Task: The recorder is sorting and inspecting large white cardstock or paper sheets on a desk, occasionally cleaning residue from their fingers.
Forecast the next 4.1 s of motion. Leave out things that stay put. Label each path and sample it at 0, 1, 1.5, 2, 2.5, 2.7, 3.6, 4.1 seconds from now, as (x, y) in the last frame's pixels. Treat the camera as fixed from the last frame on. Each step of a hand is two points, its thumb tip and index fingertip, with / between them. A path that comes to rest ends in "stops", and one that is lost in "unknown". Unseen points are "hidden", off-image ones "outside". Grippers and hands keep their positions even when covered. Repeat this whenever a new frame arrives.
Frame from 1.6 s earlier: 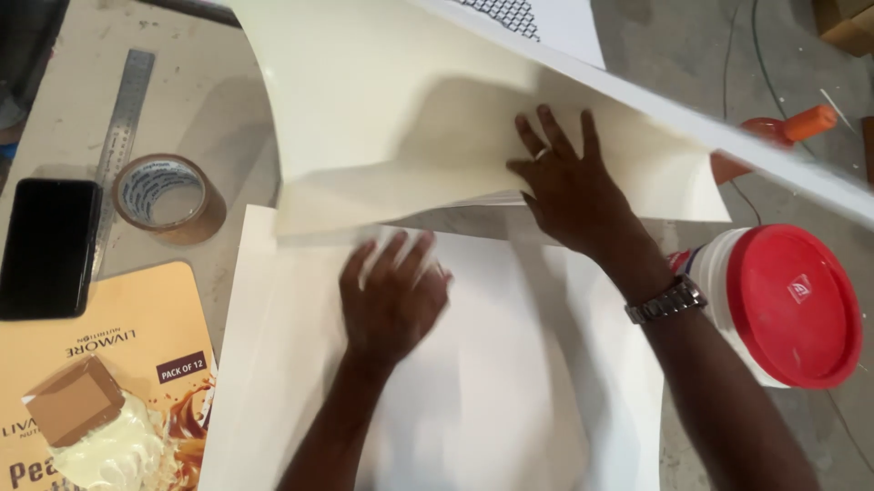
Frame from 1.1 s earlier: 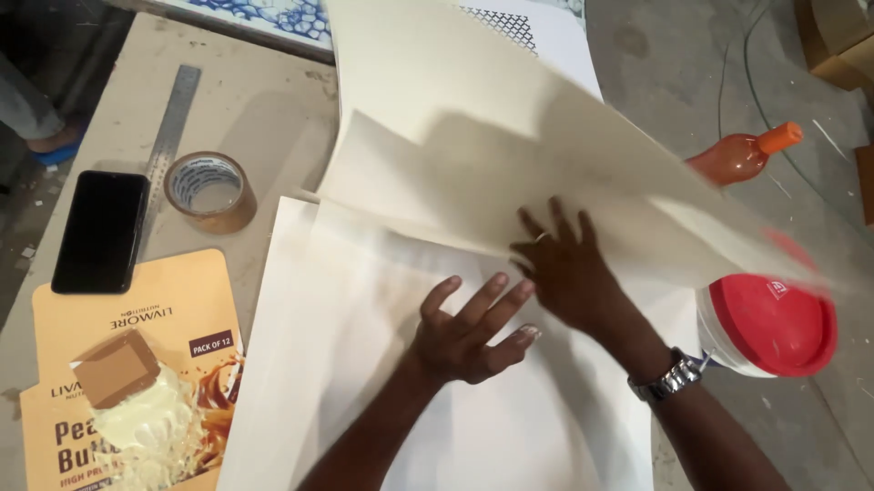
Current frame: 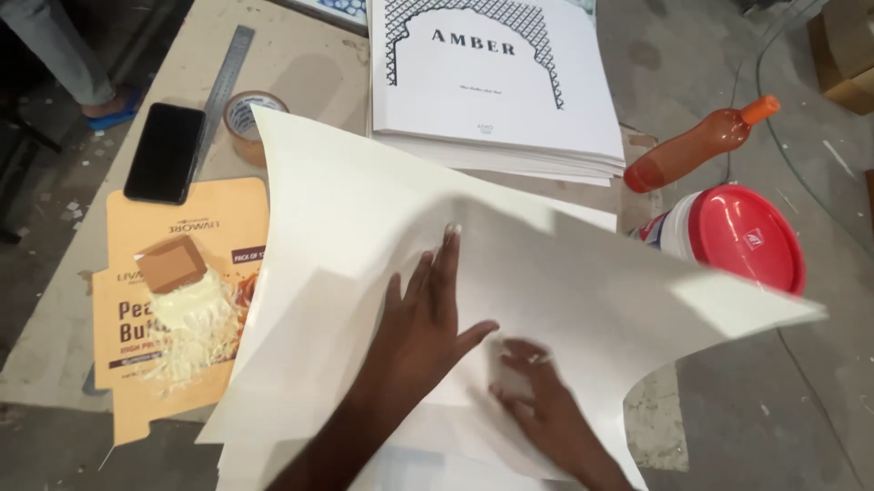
large white paper sheet: (471, 314) (449, 331) (432, 317) (436, 319) (428, 308) (425, 296) (419, 308) (424, 312)
right hand: (486, 395)/(494, 345) (548, 269)/(593, 221) (564, 214)/(587, 206) (570, 202)/(594, 207) (571, 197)/(591, 204) (571, 195)/(585, 200) (440, 201)/(465, 166) (410, 209)/(411, 176)

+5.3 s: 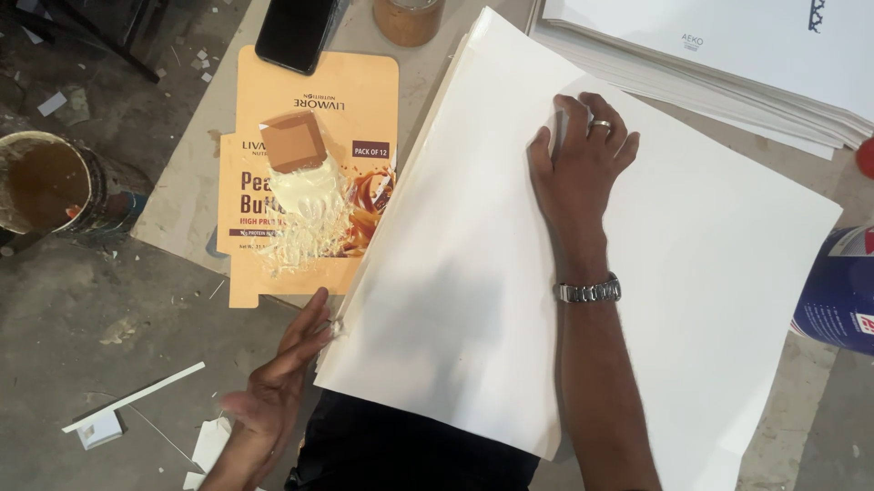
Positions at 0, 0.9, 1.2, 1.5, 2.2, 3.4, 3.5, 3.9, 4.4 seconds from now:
large white paper sheet: (574, 266) (578, 266) (594, 276) (596, 272) (591, 276) (599, 287) (604, 287) (618, 284) (600, 283)
left hand: (238, 400)/(341, 334) (394, 189)/(407, 126) (423, 71)/(478, 36) (442, 41)/outside (441, 26)/(490, 20) (451, 131)/(441, 52) (452, 131)/(440, 52) (425, 163)/(414, 98) (431, 263)/(436, 197)
right hand: (542, 136)/(560, 101) (524, 133)/(560, 90) (523, 137)/(561, 91) (520, 137)/(557, 93) (518, 141)/(553, 97) (520, 138)/(554, 95) (522, 139)/(555, 96) (520, 135)/(552, 93) (565, 125)/(584, 99)

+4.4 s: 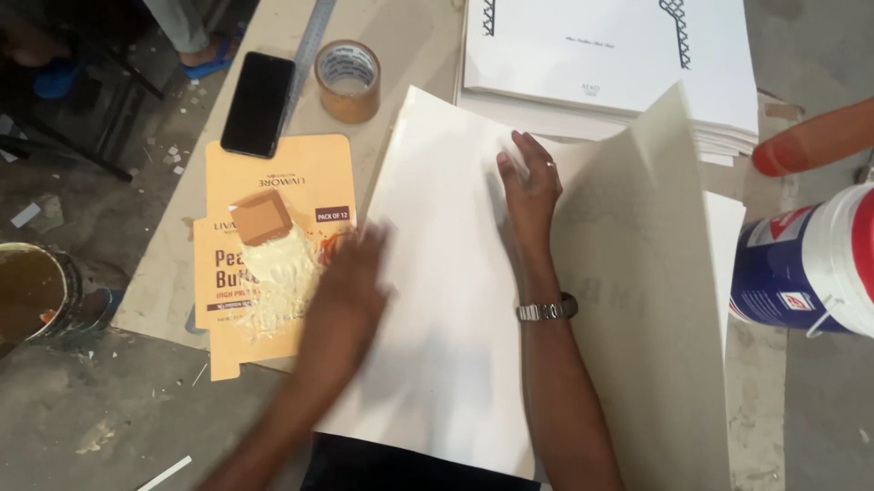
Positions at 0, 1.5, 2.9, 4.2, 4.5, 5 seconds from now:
large white paper sheet: (539, 293) (522, 310) (531, 297) stops
left hand: (386, 291)/(383, 231) (488, 160)/(453, 124) (464, 138)/(516, 143) (487, 142)/(529, 159) (485, 142)/(526, 159) (466, 143)/(439, 111)
right hand: (493, 161)/(506, 138) (493, 182)/(506, 160) (505, 170)/(504, 158) (519, 166)/(511, 170) (515, 168)/(504, 173) (468, 190)/(480, 163)

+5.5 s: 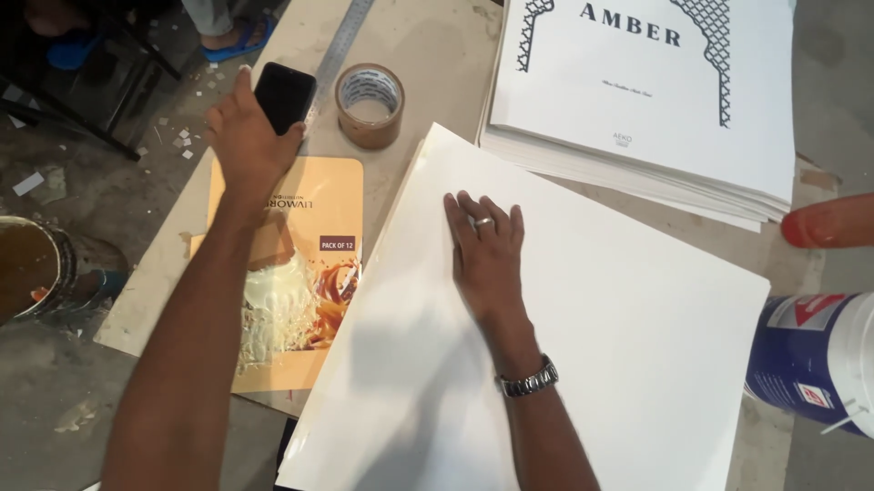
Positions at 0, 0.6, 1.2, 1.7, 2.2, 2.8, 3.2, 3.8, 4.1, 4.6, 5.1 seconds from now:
left hand: (299, 130)/(237, 68) (301, 136)/(250, 70) (501, 185)/(472, 153) (536, 218)/(536, 176) (551, 228)/(553, 187) (493, 193)/(551, 206) (461, 181)/(542, 193) (481, 189)/(550, 203) (467, 184)/(544, 194) (504, 196)/(554, 202) (449, 177)/(533, 172)
right hand: (462, 240)/(448, 198) (454, 245)/(443, 203) (506, 227)/(511, 205) (524, 215)/(515, 206) (544, 218)/(521, 217) (536, 223)/(531, 219) (530, 220)/(528, 214) (533, 221)/(528, 216) (532, 222)/(530, 209) (541, 220)/(533, 216) (540, 226)/(533, 214)

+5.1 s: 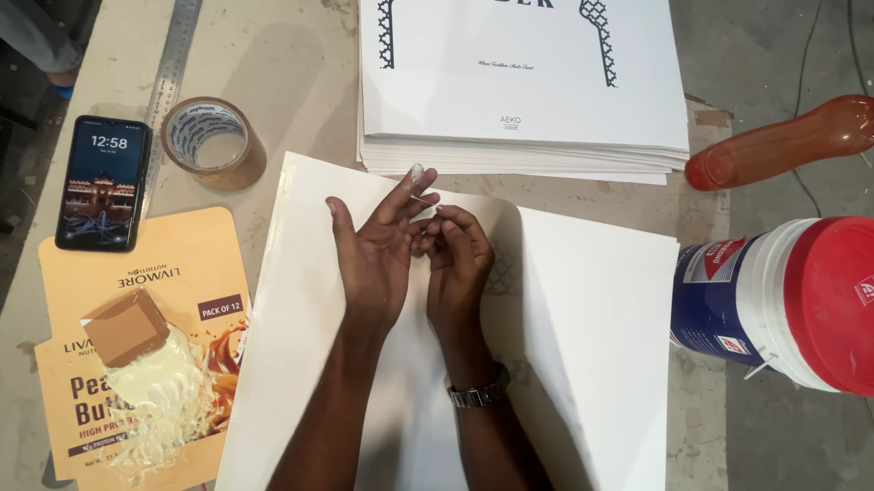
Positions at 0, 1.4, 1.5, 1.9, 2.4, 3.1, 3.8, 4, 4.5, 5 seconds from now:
left hand: (328, 202)/(423, 173) (359, 208)/(434, 186) (341, 209)/(418, 174) stops
right hand: (450, 225)/(440, 214) (448, 221)/(436, 224) (448, 220)/(435, 221) (452, 223)/(439, 217) (450, 228)/(447, 232) (448, 229)/(445, 233) (474, 227)/(449, 238) (454, 227)/(445, 235) stops

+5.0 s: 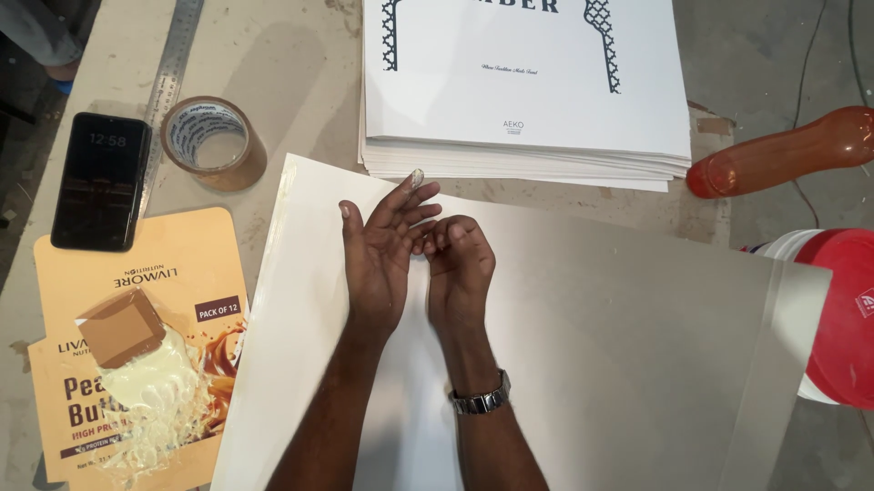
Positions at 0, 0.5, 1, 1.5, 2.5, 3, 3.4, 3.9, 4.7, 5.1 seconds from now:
large white paper sheet: (478, 368) (478, 368) (478, 368) (478, 368) (478, 368) (478, 368) (478, 368) (478, 368) (484, 385) (492, 409)
left hand: (340, 207)/(420, 177) (339, 207)/(419, 178) (336, 209)/(417, 181) (334, 208)/(416, 178) (335, 208)/(416, 178) (339, 209)/(417, 180) (338, 208)/(416, 179) (338, 206)/(414, 180) (464, 250)/(448, 190) (472, 255)/(465, 201)
right hand: (459, 229)/(448, 238) (466, 231)/(449, 237) (450, 240)/(444, 236) (439, 240)/(441, 238) (437, 234)/(427, 223) (442, 233)/(434, 223) (446, 233)/(434, 223) (459, 228)/(442, 210) (522, 275)/(536, 249) outside/(744, 484)

